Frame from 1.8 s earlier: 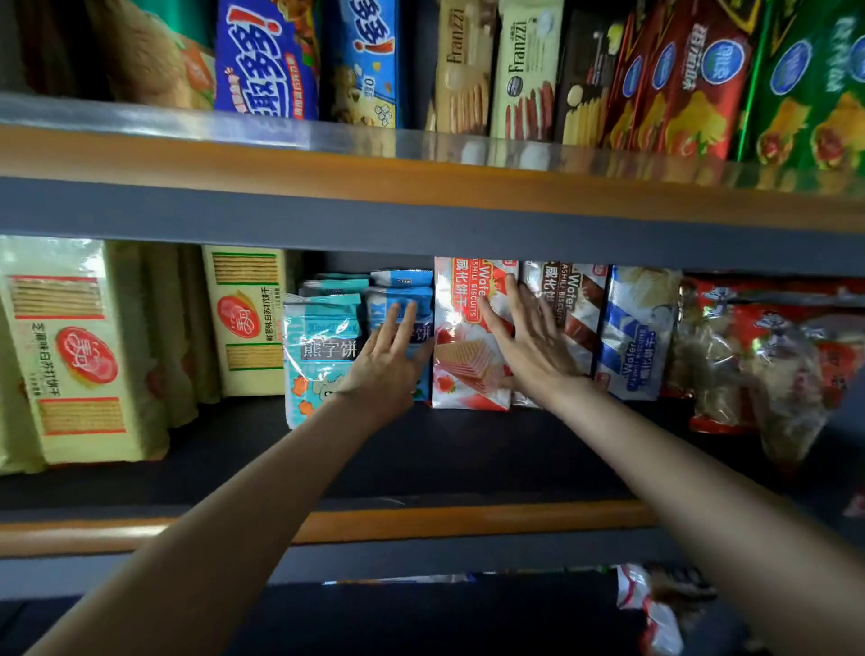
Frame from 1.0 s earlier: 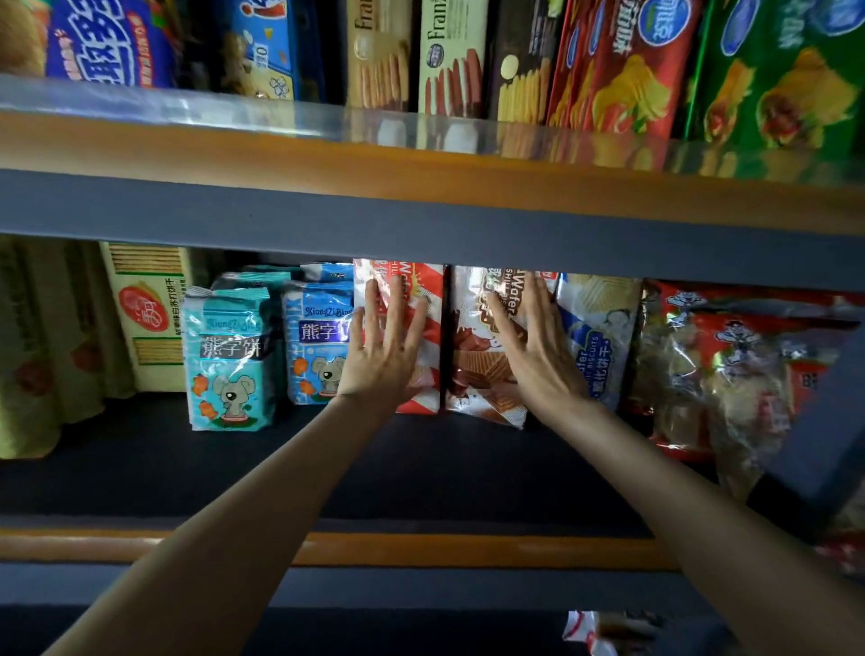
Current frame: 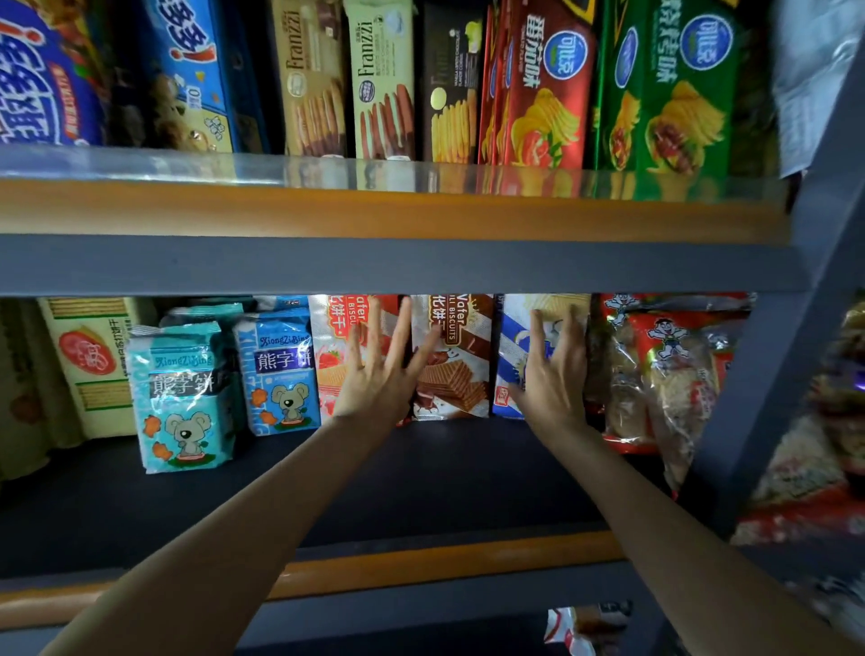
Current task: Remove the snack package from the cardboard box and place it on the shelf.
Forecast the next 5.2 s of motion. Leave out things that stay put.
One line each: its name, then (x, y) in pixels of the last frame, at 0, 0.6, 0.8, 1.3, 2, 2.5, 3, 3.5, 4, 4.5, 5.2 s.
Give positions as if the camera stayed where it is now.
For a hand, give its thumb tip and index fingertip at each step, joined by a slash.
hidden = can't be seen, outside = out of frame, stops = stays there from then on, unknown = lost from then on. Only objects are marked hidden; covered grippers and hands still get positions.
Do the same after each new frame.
left hand: (404, 392)/(431, 317) (418, 402)/(452, 336) (405, 412)/(441, 336) (356, 397)/(353, 315) (381, 376)/(369, 305) (219, 444)/(244, 361) (176, 486)/(181, 360) (171, 462)/(173, 359) (29, 446)/(40, 364) outside outside
right hand: (507, 369)/(537, 308) (545, 386)/(539, 313) (530, 386)/(541, 314) (470, 385)/(422, 318) (476, 368)/(429, 302) (312, 391)/(265, 332) (295, 382)/(246, 317) (310, 377)/(238, 324) (244, 432)/(196, 382) outside outside

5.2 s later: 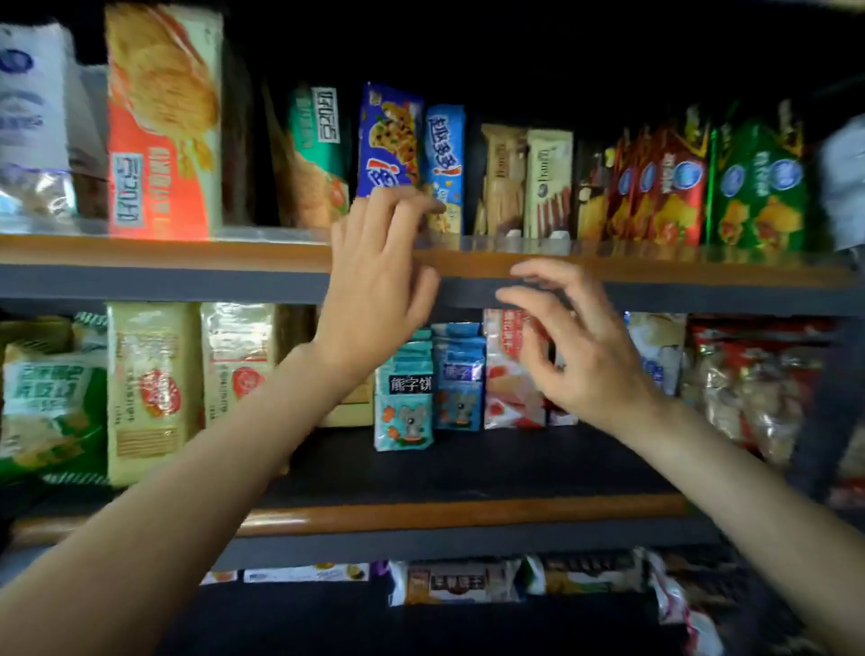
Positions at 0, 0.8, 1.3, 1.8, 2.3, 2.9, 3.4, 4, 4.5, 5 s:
left hand: (422, 266)/(430, 215) (665, 256)/(678, 194) (658, 247)/(684, 173) (645, 241)/(678, 173) (599, 238)/(623, 184) (606, 236)/(627, 185) (643, 234)/(663, 192) (502, 207)/(506, 178) (518, 215)/(550, 185) (502, 211)/(525, 188)
right hand: (528, 313)/(505, 283) (754, 260)/(751, 148) (740, 260)/(745, 151) (754, 241)/(751, 149) (664, 260)/(669, 154) (663, 251)/(662, 156) (738, 223)/(751, 129) (591, 226)/(594, 143) (586, 230)/(581, 155) (556, 241)/(539, 161)

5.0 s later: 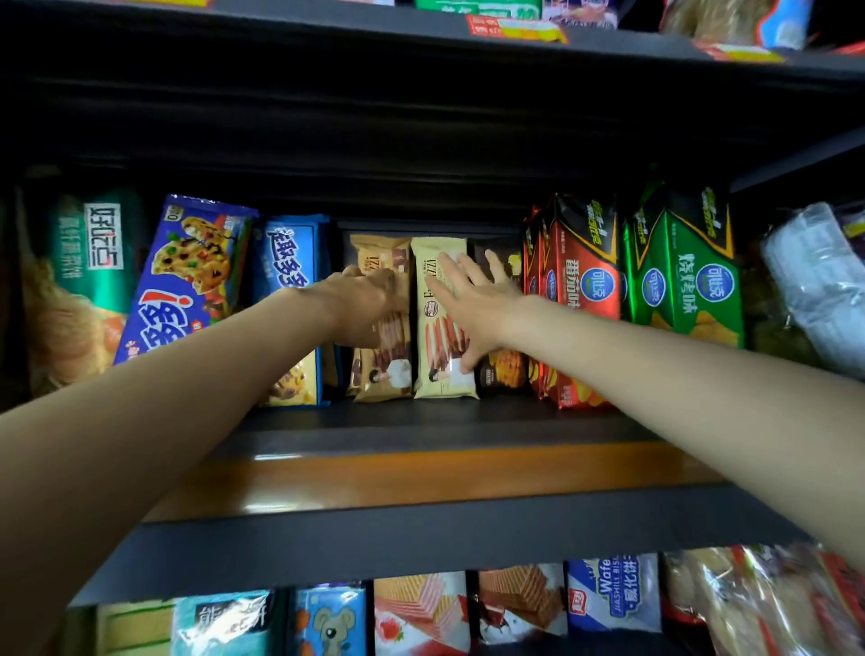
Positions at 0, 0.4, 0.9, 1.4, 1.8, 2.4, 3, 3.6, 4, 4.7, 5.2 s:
purple chocolate chip cookie pack: (182, 291) (182, 291) (182, 291) (182, 291) (182, 291) (182, 291) (182, 291) (174, 314) (170, 314) (169, 313) (191, 300)
left hand: (379, 334)/(414, 301) (372, 334)/(407, 310) (325, 310)/(355, 294) (299, 303)/(327, 290) (325, 304)/(363, 282) (336, 339)/(400, 304) (313, 278)/(352, 237) (189, 350)/(227, 250) (182, 350)/(208, 246) (119, 396)/(164, 255) (165, 388)/(158, 248)
right hand: (461, 367)/(429, 268) (456, 367)/(431, 266) (399, 355)/(369, 256) (371, 362)/(357, 258) (389, 340)/(371, 234) (444, 345)/(408, 259) (399, 331)/(382, 223) (290, 367)/(261, 254) (307, 363)/(264, 245) (161, 335)/(213, 215) (208, 380)/(164, 243)

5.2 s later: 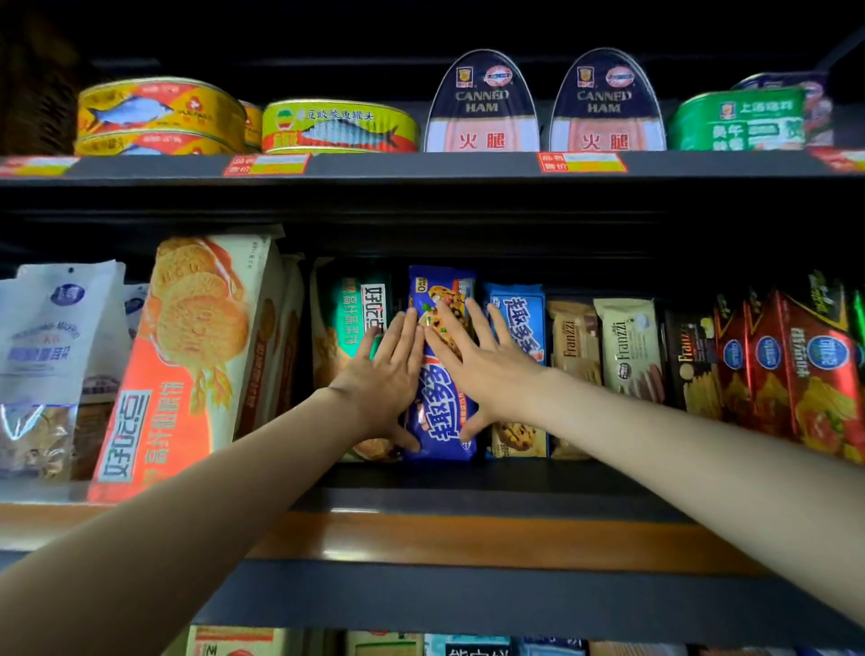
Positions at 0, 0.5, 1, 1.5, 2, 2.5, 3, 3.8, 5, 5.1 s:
left hand: (423, 439)/(420, 320) (432, 414)/(423, 326) (417, 392)/(398, 303) (417, 387)/(396, 297) (417, 400)/(402, 304) (413, 393)/(398, 299) (401, 365)/(379, 284) (364, 364)/(350, 319) (390, 379)/(371, 289) (391, 381)/(374, 288)
right hand: (456, 433)/(427, 315) (437, 413)/(436, 293) (440, 391)/(435, 290) (441, 370)/(447, 279) (429, 368)/(450, 282) (438, 349)/(453, 279) (434, 332)/(449, 264) (381, 364)/(368, 291) (416, 383)/(420, 289) (424, 381)/(429, 287)

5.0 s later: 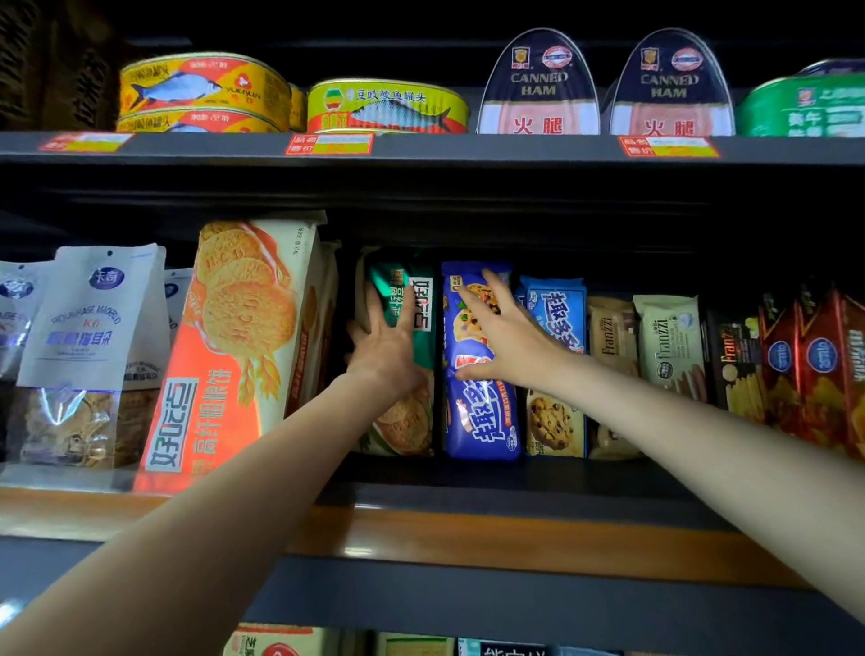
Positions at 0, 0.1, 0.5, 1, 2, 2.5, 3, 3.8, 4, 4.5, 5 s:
left hand: (426, 373)/(408, 279) (427, 375)/(411, 279) (431, 373)/(414, 278) (433, 367)/(412, 276) (424, 369)/(410, 281) (431, 368)/(419, 286) (433, 380)/(427, 281) (446, 384)/(431, 280) (442, 380)/(429, 278) (469, 361)/(467, 269) (523, 361)/(524, 297)
right hand: (453, 377)/(457, 280) (461, 375)/(467, 279) (476, 358)/(491, 264) (464, 363)/(472, 279) (463, 358)/(477, 267) (468, 340)/(466, 275) (460, 368)/(468, 278) (452, 357)/(471, 279) (458, 347)/(474, 267) (478, 329)/(521, 259) (594, 358)/(565, 327)

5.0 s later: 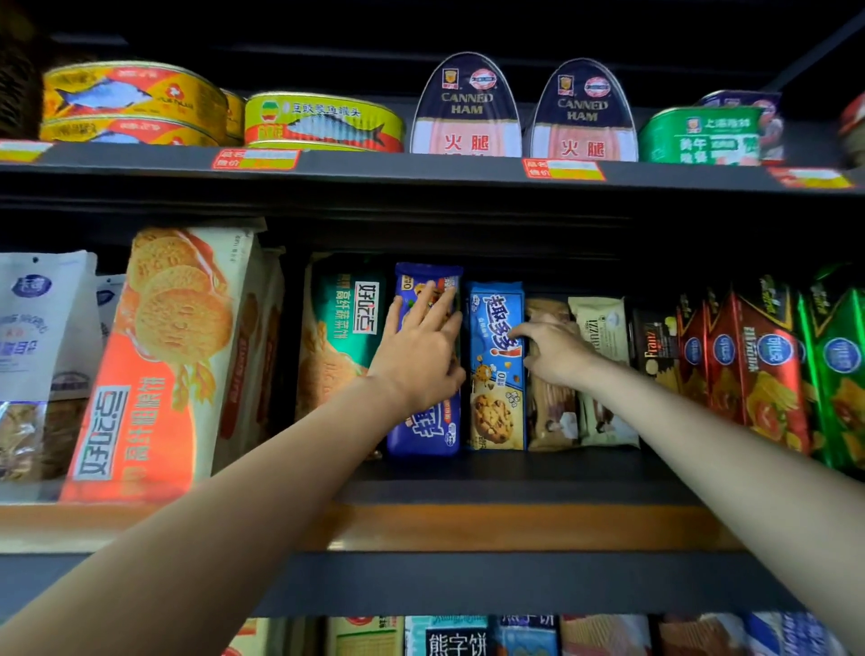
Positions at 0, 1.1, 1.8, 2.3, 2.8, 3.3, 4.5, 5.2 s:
left hand: (462, 362)/(463, 301) (136, 460)/(131, 308) (140, 406)/(96, 264) (127, 414)/(96, 278) (126, 414)/(106, 273) (151, 431)/(116, 276) outside outside
right hand: (530, 357)/(506, 329) (154, 450)/(176, 283) (171, 406)/(221, 273) (182, 455)/(194, 299) (158, 454)/(182, 301) (150, 398)/(245, 312) (76, 408)/(80, 272) (49, 416)/(9, 333)

